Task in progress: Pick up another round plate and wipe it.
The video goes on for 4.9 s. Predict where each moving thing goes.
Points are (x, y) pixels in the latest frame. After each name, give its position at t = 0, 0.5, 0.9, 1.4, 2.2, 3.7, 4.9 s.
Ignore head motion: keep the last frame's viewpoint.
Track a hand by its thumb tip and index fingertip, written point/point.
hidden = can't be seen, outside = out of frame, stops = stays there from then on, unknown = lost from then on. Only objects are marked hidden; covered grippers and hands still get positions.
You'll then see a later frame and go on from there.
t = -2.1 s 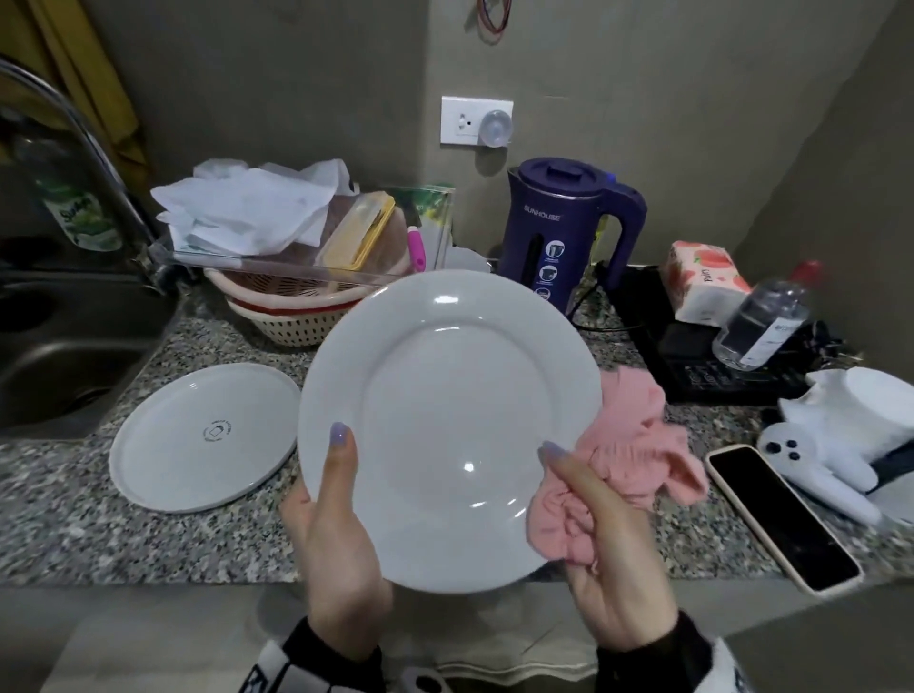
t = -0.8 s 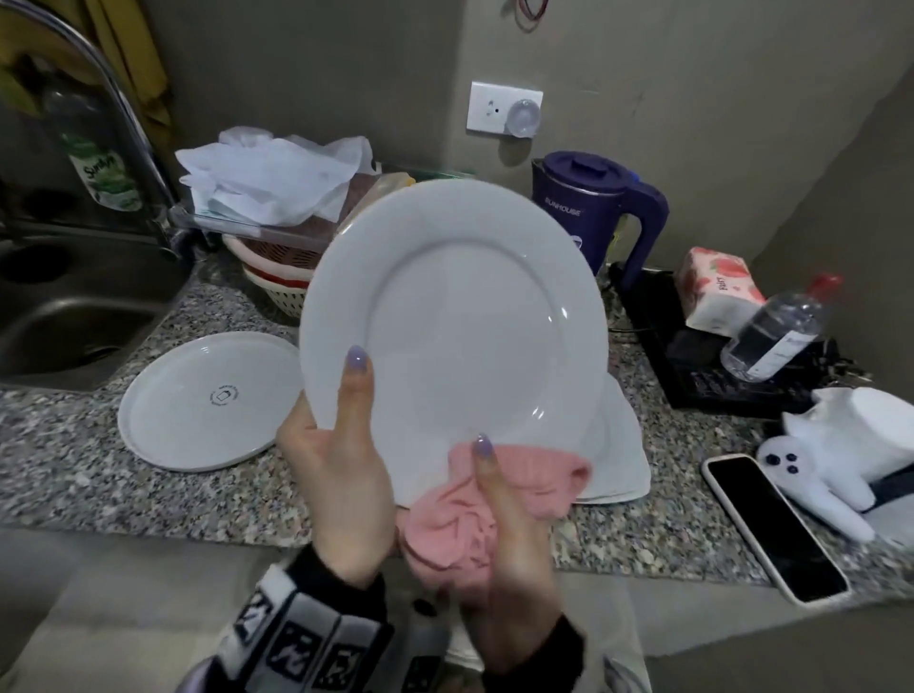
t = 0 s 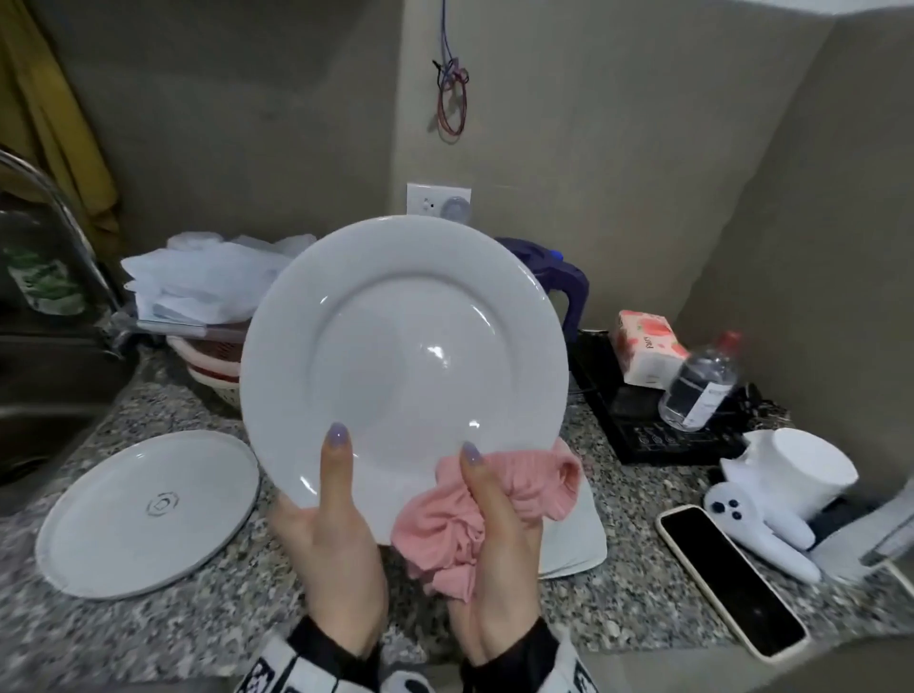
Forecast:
plain white wide-rimmed round plate: (406, 377) (413, 394) (448, 412) (441, 379) (424, 391) (404, 491) (396, 458)
pink cloth: (478, 512) (543, 480) (573, 476) (517, 506) (524, 500) (347, 508) (529, 518)
left hand: (341, 431)/(317, 398) (294, 404)/(286, 381) (321, 337)/(318, 302) (336, 399)/(326, 368) (281, 380)/(283, 336) (310, 456)/(341, 475) (290, 435)/(297, 418)
right hand: (464, 459)/(463, 443) (507, 445)/(506, 425) (537, 448)/(540, 423) (483, 466)/(493, 475) (489, 462)/(501, 484) (355, 555)/(347, 478) (493, 498)/(498, 486)

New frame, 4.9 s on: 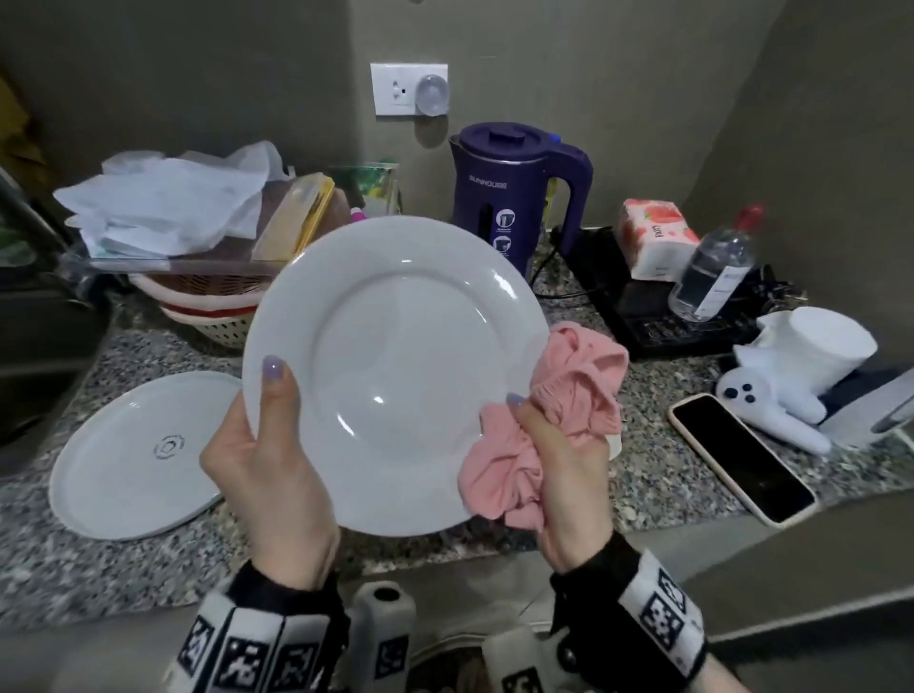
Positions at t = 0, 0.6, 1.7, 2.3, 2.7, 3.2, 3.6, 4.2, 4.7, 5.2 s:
plain white wide-rimmed round plate: (398, 374) (418, 377) (375, 301) (419, 315) (352, 329) (434, 405) (410, 399) (394, 352) (425, 354) (423, 377)
pink cloth: (546, 421) (375, 460) (490, 448) (563, 416) (570, 409) (379, 468) (558, 391) (545, 463) (367, 411) (427, 451)
left hand: (274, 359)/(280, 342) (304, 350)/(322, 398) (259, 350)/(264, 311) (276, 332)/(262, 297) (216, 347)/(204, 305) (332, 394)/(350, 409) (294, 380)/(301, 354) (252, 373)/(246, 343) (336, 366)/(349, 422) (324, 362)/(344, 369)
right hand: (507, 406)/(511, 393) (395, 521)/(375, 463) (454, 397)/(447, 417) (539, 371)/(521, 358) (530, 439)/(537, 432) (383, 558)/(365, 447) (512, 377)/(517, 370) (505, 447)/(529, 458) (364, 502)/(361, 388) (478, 511)/(440, 443)

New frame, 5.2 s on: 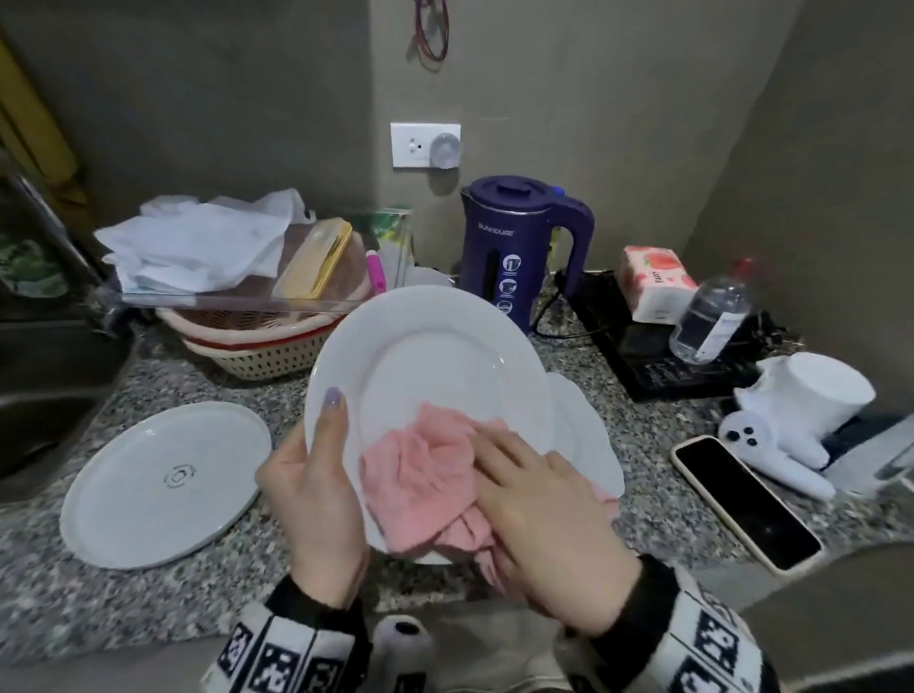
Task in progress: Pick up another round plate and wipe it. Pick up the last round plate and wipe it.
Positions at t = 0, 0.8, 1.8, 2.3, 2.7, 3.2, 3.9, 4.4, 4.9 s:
plain white wide-rimmed round plate: (431, 414) (515, 434) stops
white raised-rim round plate with logo: (171, 481) (171, 481) (171, 481) (171, 481) (171, 481) hidden hidden (345, 447) (351, 447)
pink cloth: (433, 486) (634, 503) hidden hidden hidden hidden hidden (281, 497) (299, 570)
left hand: (339, 398)/(358, 405) (457, 410)/(464, 424) unknown
right hand: (481, 548)/(446, 479) (609, 464)/(630, 433) unknown

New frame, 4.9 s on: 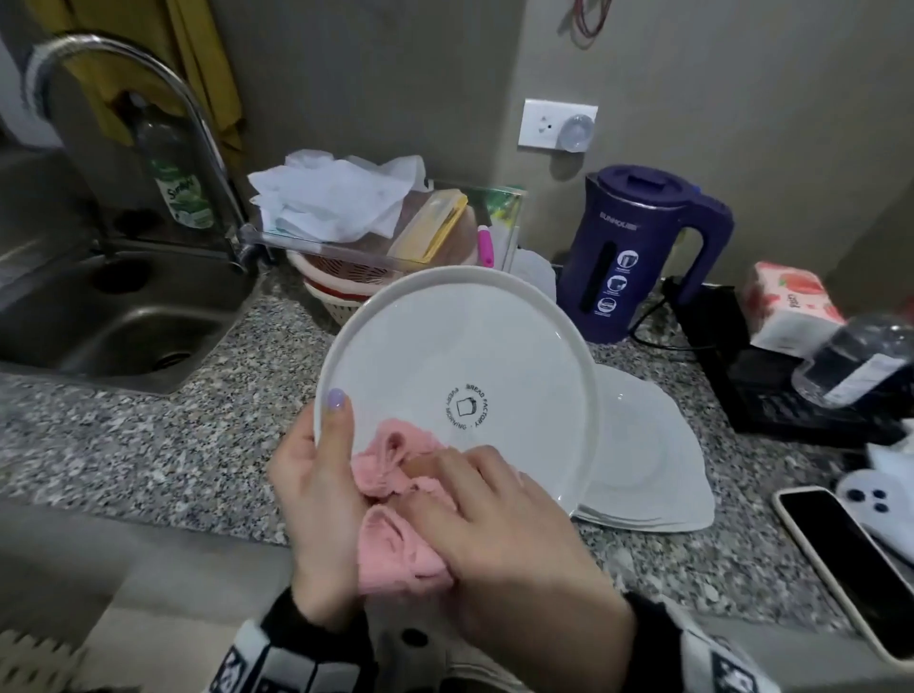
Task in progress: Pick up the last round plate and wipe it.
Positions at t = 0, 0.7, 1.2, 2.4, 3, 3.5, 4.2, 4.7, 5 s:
white raised-rim round plate with logo: (461, 407) (476, 418) (463, 383) (478, 397) (464, 431) (489, 445) (467, 446) (463, 425) (479, 407)
pink cloth: (400, 507) (503, 340) (557, 332) (520, 305) (464, 469) (583, 383) (424, 515) (519, 491) (572, 478)
left hand: (340, 387)/(373, 388) (350, 400)/(379, 388) (341, 372)/(361, 389) (365, 384)/(385, 384) (368, 398)/(393, 411) (392, 413)/(414, 413) (384, 423)/(411, 435) (333, 413)/(340, 413) unknown
right hand: (423, 579)/(406, 508) (526, 390)/(513, 303) (554, 381)/(574, 286) (541, 363)/(523, 293) (457, 573)/(441, 445) (529, 416)/(555, 384) (466, 590)/(434, 501) unknown

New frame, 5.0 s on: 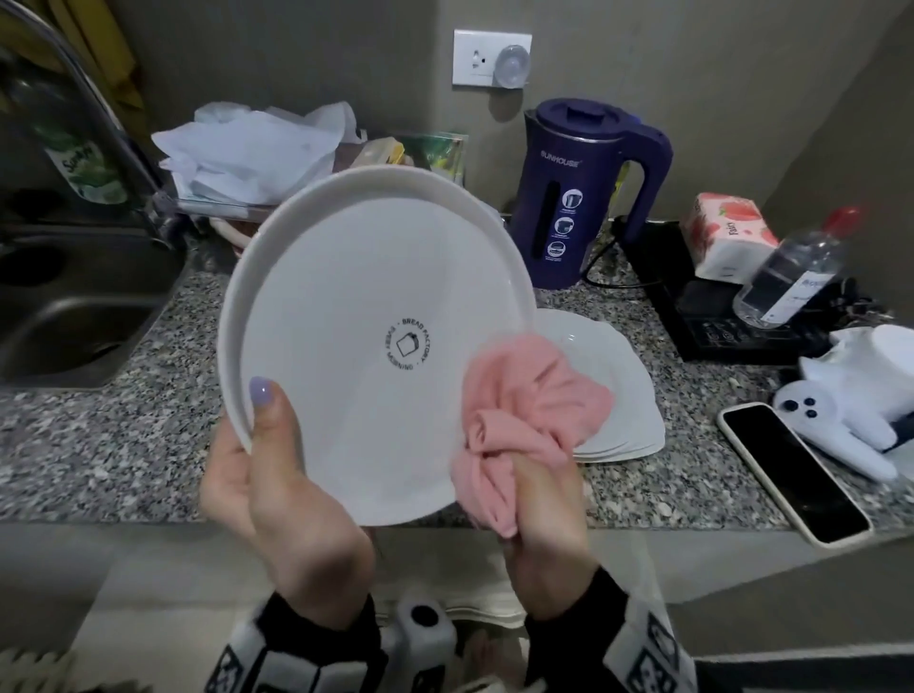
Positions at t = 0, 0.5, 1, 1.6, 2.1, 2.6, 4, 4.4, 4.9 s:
white raised-rim round plate with logo: (418, 358) (444, 315) (438, 341) (452, 374) (443, 364) (440, 252) (475, 289) (484, 297) (415, 307)
pink cloth: (521, 419) (661, 305) (598, 374) (452, 259) (559, 273) (584, 378) (608, 397) (668, 361) (586, 409)
right hand: (491, 446)/(478, 440) (582, 336)/(599, 340) (589, 401)/(578, 397) (476, 329)/(465, 255) (557, 346)/(574, 265) (521, 379)/(509, 358) (546, 405)/(541, 384) (570, 379)/(565, 373) (550, 409)/(559, 393)

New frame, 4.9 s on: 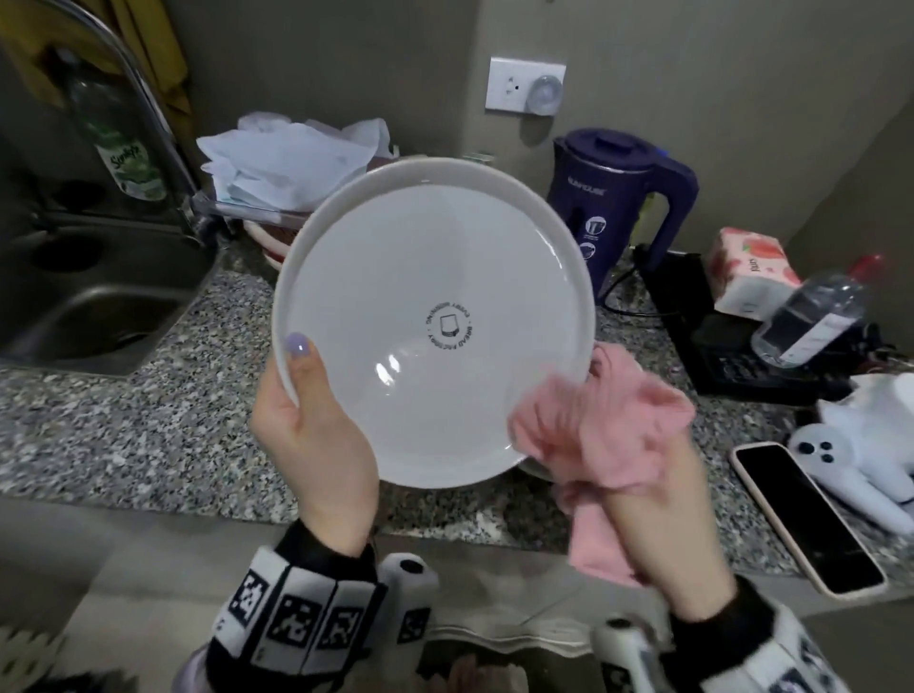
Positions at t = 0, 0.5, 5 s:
white raised-rim round plate with logo: (440, 323) (493, 363) (499, 411)
pink cloth: (600, 436) (385, 420) (562, 333)
left hand: (292, 344)/(325, 322) (369, 464)/(411, 393) (369, 363)/(408, 403)
right hand: (564, 433)/(574, 417) (439, 497)/(417, 402) (544, 387)/(567, 327)

